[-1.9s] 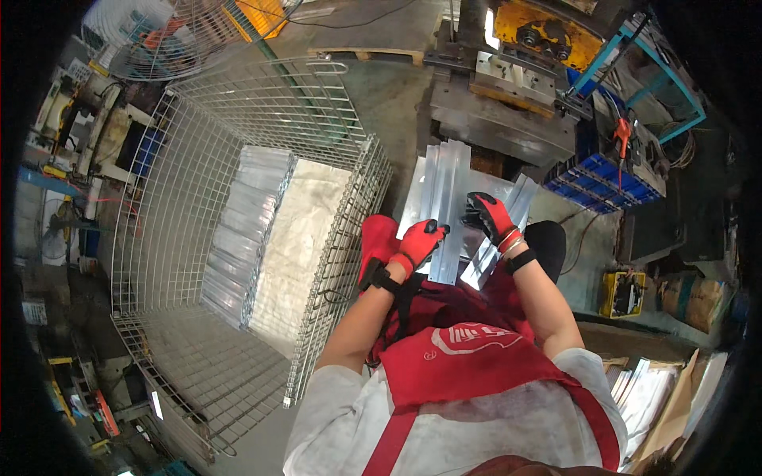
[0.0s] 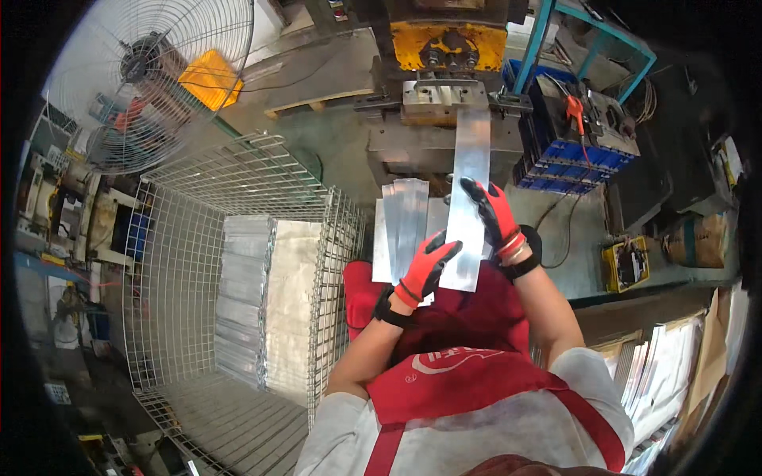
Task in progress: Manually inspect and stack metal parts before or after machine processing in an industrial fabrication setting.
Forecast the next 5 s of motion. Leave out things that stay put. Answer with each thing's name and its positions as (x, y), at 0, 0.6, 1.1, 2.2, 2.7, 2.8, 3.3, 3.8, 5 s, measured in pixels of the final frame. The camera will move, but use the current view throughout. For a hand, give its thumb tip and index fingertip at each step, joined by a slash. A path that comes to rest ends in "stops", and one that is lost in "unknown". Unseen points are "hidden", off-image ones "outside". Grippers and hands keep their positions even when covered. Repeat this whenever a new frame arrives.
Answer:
flat metal strip: (468, 200) (452, 163) (453, 163) (455, 164) (453, 166) (454, 162) (452, 164) (437, 236) (453, 163)
left hand: (452, 257)/(460, 240) (458, 218)/(465, 209) (463, 217)/(465, 206) (463, 210)/(472, 209) (458, 214)/(461, 206) (468, 223)/(467, 206) (454, 227)/(458, 209) (410, 262)/(409, 247) (451, 203)/(470, 213)
right hand: (476, 200)/(465, 185) (455, 147)/(444, 145) (455, 144)/(447, 143) (458, 144)/(448, 144) (455, 146)/(447, 146) (458, 145)/(448, 144) (447, 148)/(448, 151) (464, 237)/(456, 214) (459, 149)/(452, 154)

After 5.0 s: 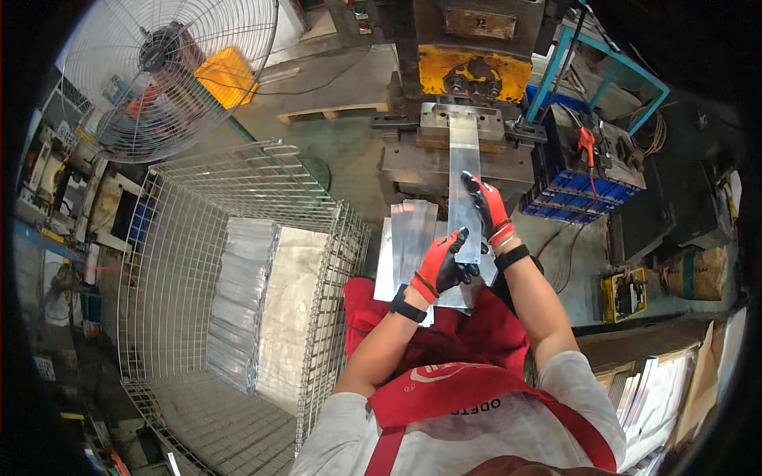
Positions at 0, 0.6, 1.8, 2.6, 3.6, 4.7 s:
flat metal strip: (464, 188) (463, 194) (460, 264) hidden hidden hidden
stack of metal strips: (413, 250) (413, 250) (413, 250) (415, 265) (421, 265) (450, 255)
left hand: (460, 229)/(477, 240) (459, 230)/(473, 240) (428, 305)/(413, 302) (408, 300)/(391, 303) (429, 326)/(438, 307) (436, 277)/(427, 251)
right hand: (471, 175)/(463, 179) (467, 181)/(462, 180) (459, 258)/(465, 263) (430, 265)/(441, 263) (447, 279)/(451, 263) (456, 273)/(459, 256)

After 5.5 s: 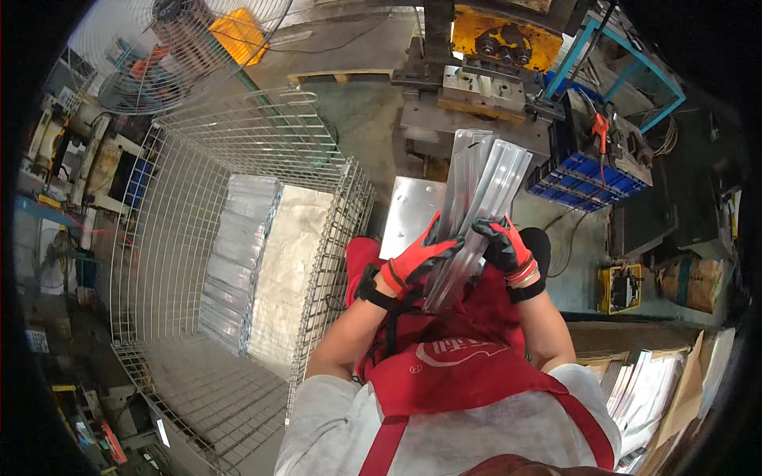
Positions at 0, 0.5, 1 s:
stack of metal strips: (472, 217) (467, 233) (466, 231)
left hand: (447, 247)/(445, 213) (441, 253)/(443, 232) (442, 253)/(436, 221)
right hand: (482, 239)/(471, 227) (482, 263)/(472, 241) (483, 254)/(477, 240)

